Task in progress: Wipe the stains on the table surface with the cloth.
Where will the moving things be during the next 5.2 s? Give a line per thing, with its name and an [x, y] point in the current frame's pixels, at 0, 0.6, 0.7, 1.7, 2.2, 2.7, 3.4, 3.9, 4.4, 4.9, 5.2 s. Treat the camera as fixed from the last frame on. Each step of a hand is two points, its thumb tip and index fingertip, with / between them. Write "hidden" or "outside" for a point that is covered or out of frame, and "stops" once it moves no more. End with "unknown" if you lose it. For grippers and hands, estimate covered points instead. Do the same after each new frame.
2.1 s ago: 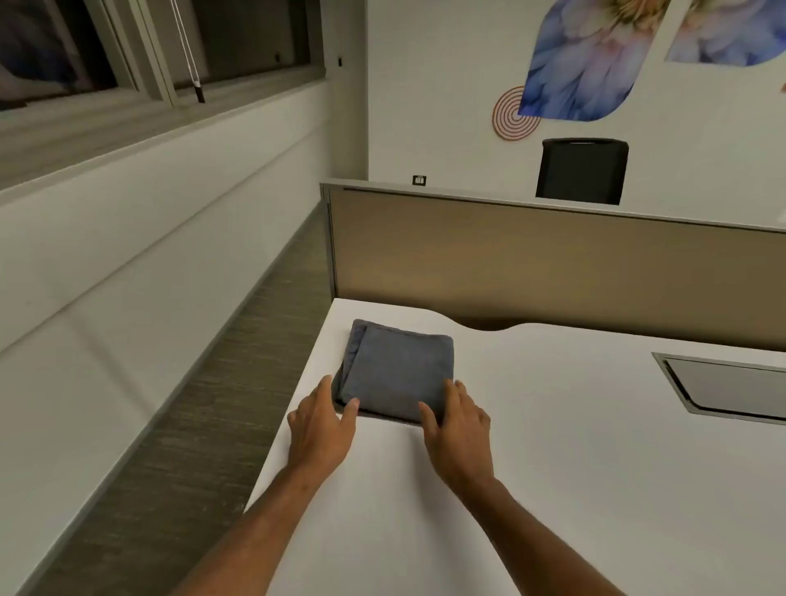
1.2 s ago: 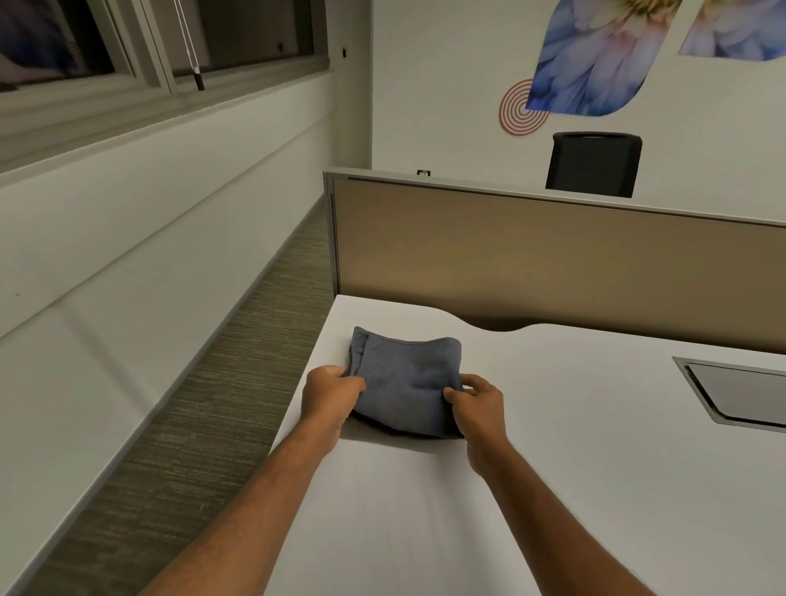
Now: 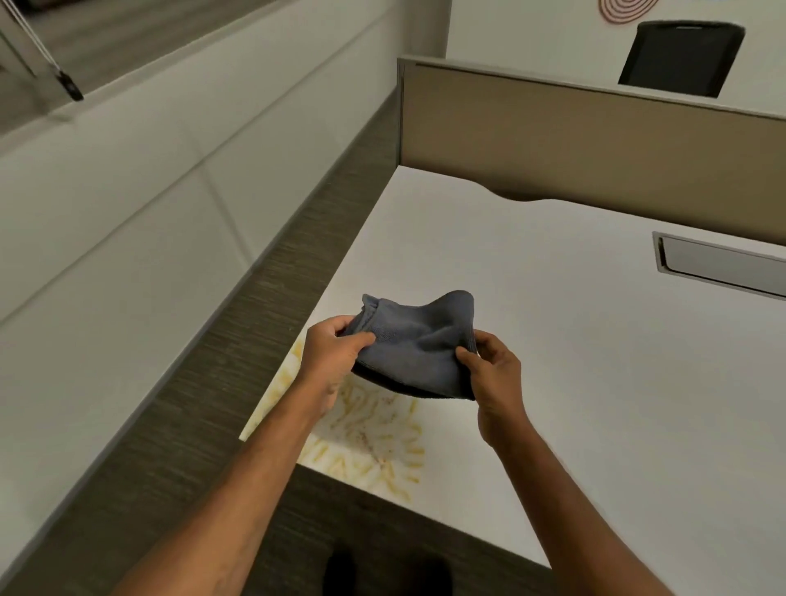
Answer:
folded blue-gray cloth: [415, 347] [415, 437] [415, 441] [421, 450] [415, 448] [406, 461] [370, 438] [387, 441] [310, 423] [275, 412] [279, 409]
left hand: [372, 335]/[376, 328] [369, 428]/[361, 401] [366, 439]/[355, 409] [353, 471]/[336, 447] [300, 459]/[288, 438] [303, 474]/[264, 436] [288, 485]/[253, 450] [279, 481]/[242, 448] [250, 478]/[223, 447] [227, 475]/[208, 449] [231, 465]/[216, 440]
right hand: [460, 352]/[456, 335] [462, 451]/[459, 430] [463, 465]/[467, 440] [345, 508]/[379, 430] [368, 485]/[373, 427] [381, 510]/[377, 447] [330, 478]/[329, 423] [353, 477]/[357, 419] [274, 464]/[279, 409] [236, 448]/[239, 398] [241, 436]/[245, 391]

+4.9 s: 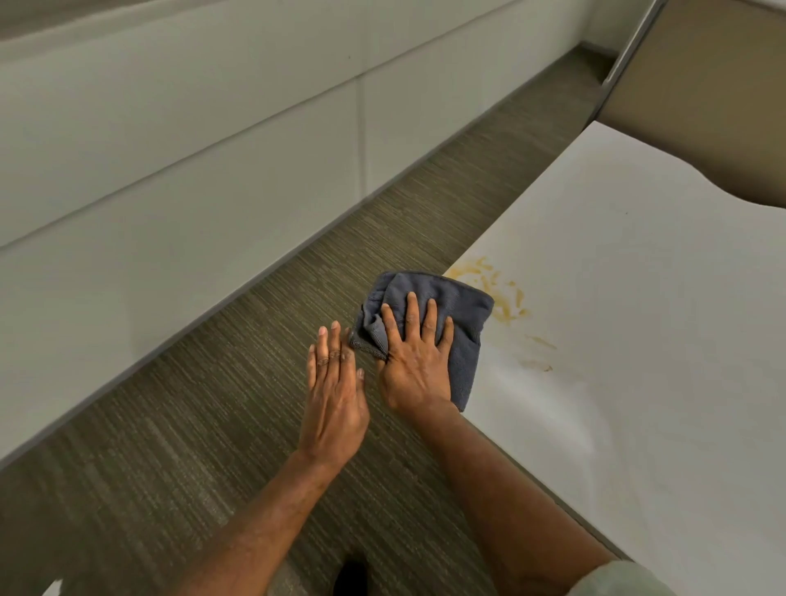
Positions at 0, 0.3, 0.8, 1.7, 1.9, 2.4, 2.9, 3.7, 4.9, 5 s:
folded blue-gray cloth: [426, 329] [430, 328] [500, 333] [461, 351] [456, 336] [489, 299] [502, 343] [490, 277] [509, 288] [532, 285]
left hand: [357, 374]/[343, 342] [372, 365]/[356, 335] [392, 367]/[375, 329] [384, 353]/[364, 317] [372, 362]/[363, 312] [390, 342]/[377, 310] [395, 341]/[383, 307] [415, 328]/[404, 295] [440, 330]/[427, 296] [442, 333]/[429, 298]
right hand: [372, 351]/[388, 302] [381, 341]/[396, 297] [456, 349]/[474, 303] [421, 390]/[418, 335] [414, 368]/[414, 316] [445, 317]/[455, 274] [451, 373]/[463, 320] [444, 290]/[457, 251] [465, 303]/[475, 265] [485, 301]/[497, 263]

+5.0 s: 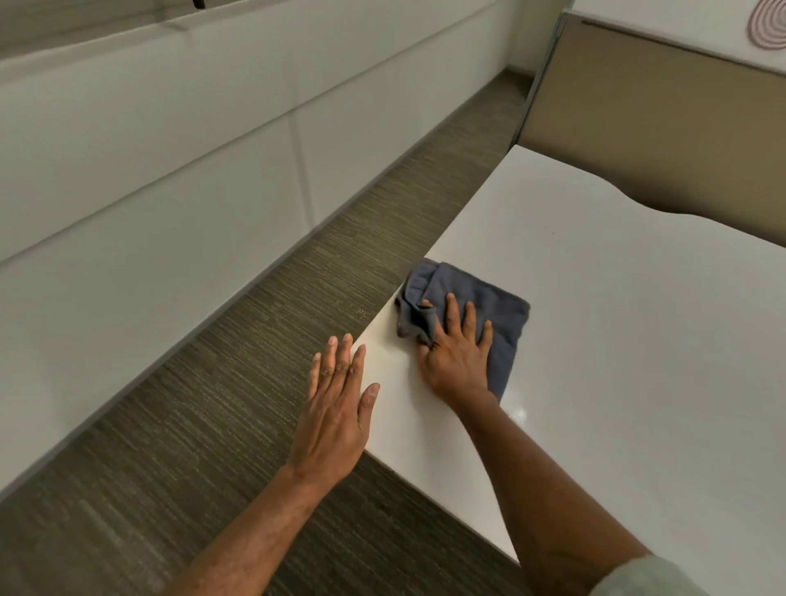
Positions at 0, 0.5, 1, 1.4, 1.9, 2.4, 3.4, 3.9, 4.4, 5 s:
folded blue-gray cloth: [465, 320] [549, 400] [401, 390] [409, 327] [470, 297] [564, 365] [573, 523] [507, 393] [609, 446] [629, 584]
left hand: [373, 386]/[359, 347] [371, 389]/[355, 346] [315, 381]/[294, 340] [315, 372]/[297, 333] [344, 386]/[329, 344] [362, 400]/[346, 354] [395, 427]/[374, 377] [416, 443]/[395, 389] [422, 459]/[398, 401] [430, 498]/[405, 435]
right hand: [421, 341]/[429, 299] [503, 435]/[517, 378] [361, 442]/[356, 378] [365, 352]/[372, 307] [425, 314]/[439, 279] [510, 379]/[535, 340] [510, 574]/[521, 488] [456, 414]/[469, 366] [545, 456]/[576, 410] outside/[575, 535]

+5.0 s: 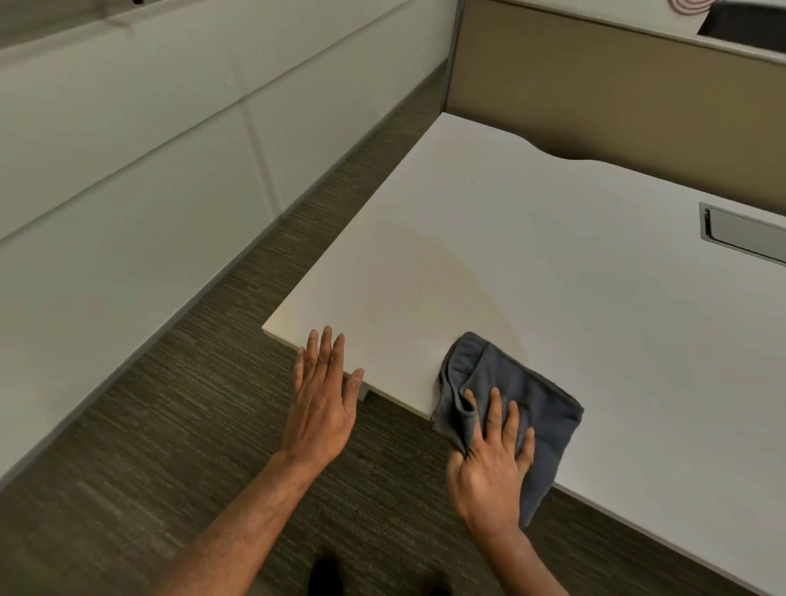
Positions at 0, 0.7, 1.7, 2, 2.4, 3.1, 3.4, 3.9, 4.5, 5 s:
folded blue-gray cloth: [507, 415] [451, 395] [392, 509] [445, 483] [472, 406] [432, 428] [432, 420] [427, 410] [409, 404] [383, 389]
left hand: [358, 373]/[340, 335] [346, 410]/[324, 371] [297, 478]/[286, 428] [310, 487]/[299, 434] [332, 491]/[315, 444] [319, 468]/[297, 431] [323, 464]/[293, 433] [327, 465]/[298, 437] [331, 451]/[302, 425] [314, 428]/[284, 405]
right hand: [456, 453]/[472, 391] [427, 413]/[431, 383] [410, 488]/[406, 467] [476, 456]/[469, 446] [441, 432]/[451, 391] [403, 482]/[398, 420] [419, 463]/[399, 419] [426, 445]/[403, 412] [428, 424]/[376, 400] [403, 416]/[344, 391]

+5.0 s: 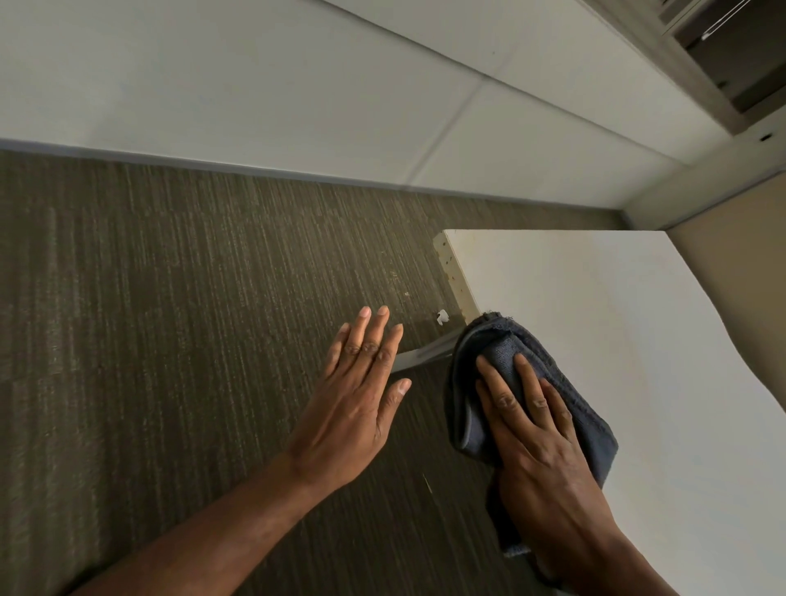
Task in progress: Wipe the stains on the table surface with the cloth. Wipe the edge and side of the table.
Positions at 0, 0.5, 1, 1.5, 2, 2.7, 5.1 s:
folded blue-gray cloth: [526, 414] [503, 361] [481, 309] [464, 266] [457, 236] [564, 214] [574, 225]
left hand: [402, 380]/[392, 325] [400, 350]/[391, 297] [403, 309]/[389, 258] [392, 282]/[386, 232] [389, 274]/[383, 220] [403, 282]/[399, 236] [451, 333]/[470, 285]
right hand: [512, 464]/[478, 374] [492, 389]/[462, 322] [471, 333]/[445, 276] [450, 286]/[429, 238] [434, 244]/[429, 193] [578, 194]/[569, 197] [580, 222]/[569, 216]

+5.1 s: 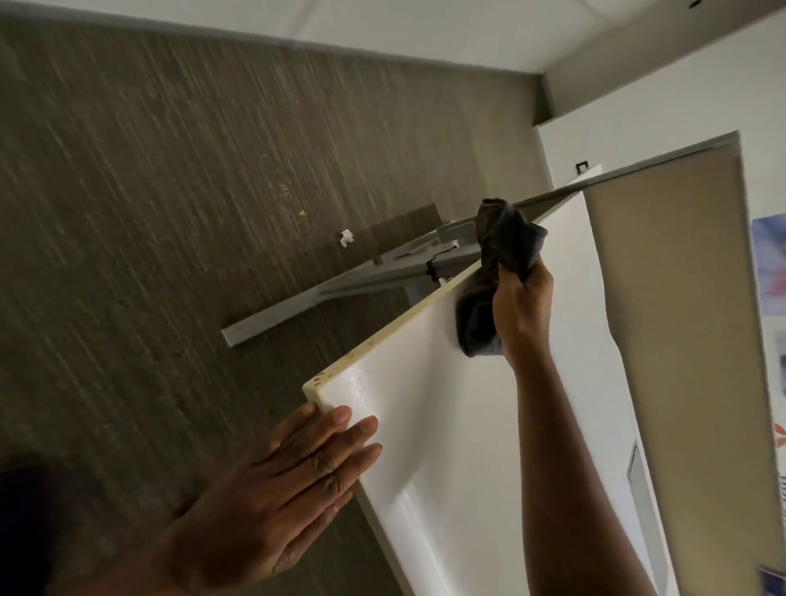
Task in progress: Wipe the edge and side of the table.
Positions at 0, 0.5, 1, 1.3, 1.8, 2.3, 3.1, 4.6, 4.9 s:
folded blue-gray cloth: [497, 270] [480, 277] [477, 282] [473, 285] [463, 290] [437, 311] [362, 346] [426, 325] [456, 308]
right hand: [505, 270]/[494, 253] [480, 271]/[464, 250] [454, 266]/[442, 265] [449, 269]/[436, 269] [441, 279]/[422, 280] [411, 309]/[393, 311] [337, 365]/[305, 354] [409, 308]/[381, 294] [440, 280]/[416, 276]

